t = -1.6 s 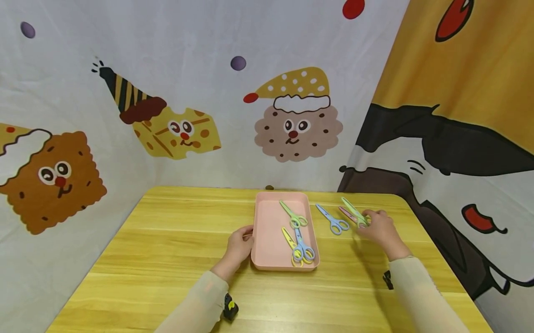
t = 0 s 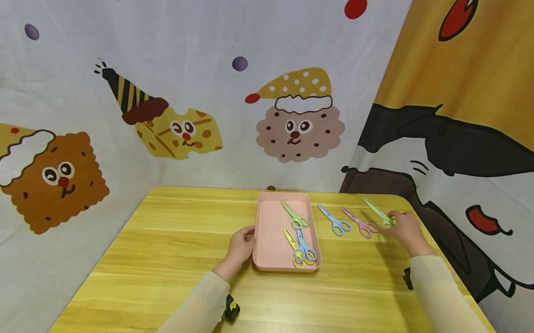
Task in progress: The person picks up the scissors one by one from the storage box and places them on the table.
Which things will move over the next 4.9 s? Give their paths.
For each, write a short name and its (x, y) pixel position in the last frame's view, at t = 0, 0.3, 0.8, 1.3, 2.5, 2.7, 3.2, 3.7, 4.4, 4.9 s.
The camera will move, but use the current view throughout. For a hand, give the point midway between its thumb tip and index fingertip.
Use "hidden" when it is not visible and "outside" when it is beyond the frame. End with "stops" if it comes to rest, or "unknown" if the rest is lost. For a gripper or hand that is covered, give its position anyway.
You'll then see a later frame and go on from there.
right hand: (388, 225) (393, 226) (397, 229) stops

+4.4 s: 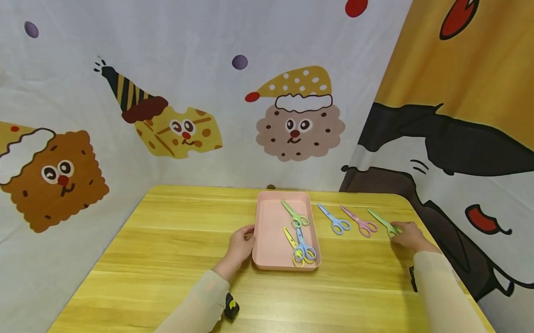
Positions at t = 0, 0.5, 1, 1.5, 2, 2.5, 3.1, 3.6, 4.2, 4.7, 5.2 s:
right hand: (395, 232) (394, 231) (379, 221) (358, 211) (347, 210) (335, 209) (316, 209) (305, 207) (292, 209) (289, 212) (291, 220)

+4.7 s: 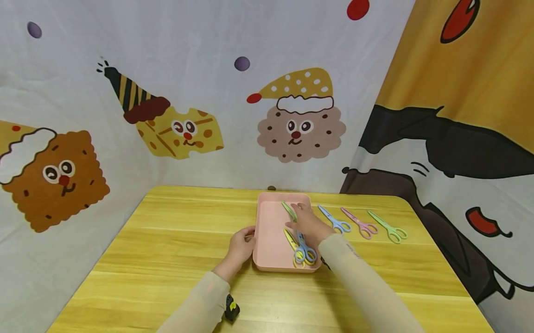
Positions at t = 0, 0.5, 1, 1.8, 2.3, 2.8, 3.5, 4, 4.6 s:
right hand: (290, 214) (292, 221) (290, 222) (290, 223) (290, 223) (291, 225) (292, 223) (295, 215) (298, 215)

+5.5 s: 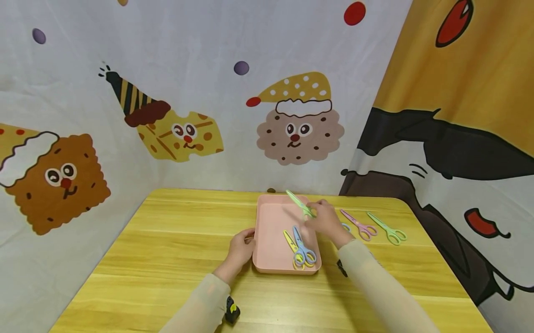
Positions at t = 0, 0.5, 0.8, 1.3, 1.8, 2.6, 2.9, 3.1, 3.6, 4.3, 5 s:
light green scissors: (302, 206) (311, 208) (314, 209) (320, 211) (327, 216) (333, 226) (334, 230) (336, 232) (336, 237) (335, 241) (336, 244)
right hand: (308, 214) (315, 216) (318, 217) (325, 219) (332, 224) (337, 234) (339, 238) (340, 241) (341, 246) (342, 252) (343, 256)

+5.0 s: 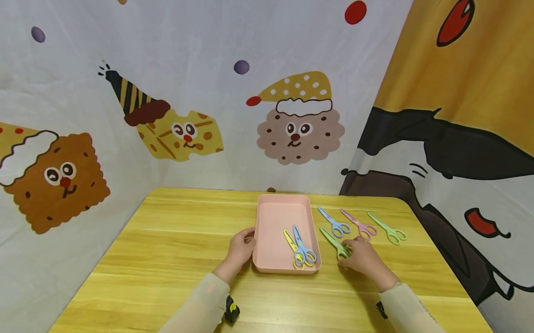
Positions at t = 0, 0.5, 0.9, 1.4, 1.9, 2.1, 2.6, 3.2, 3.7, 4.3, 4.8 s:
right hand: (343, 256) (343, 257) (343, 257) (343, 258) (343, 259) (343, 258) (343, 258) (343, 258) (342, 257) (336, 243) (328, 235)

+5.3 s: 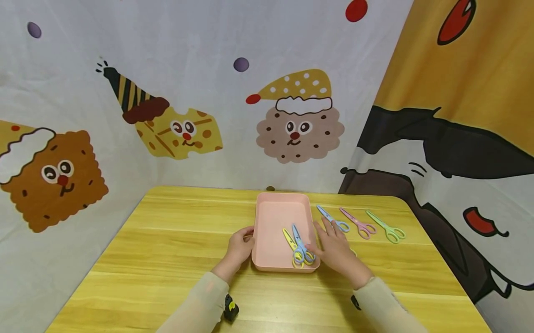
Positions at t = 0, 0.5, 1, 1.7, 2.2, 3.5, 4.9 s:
light blue scissors: (300, 246) (300, 246) (300, 246) (297, 236) (289, 238) (286, 240) (290, 233)
right hand: (313, 234) (298, 239) (290, 243) (295, 249) (292, 249) (293, 256) (292, 243)

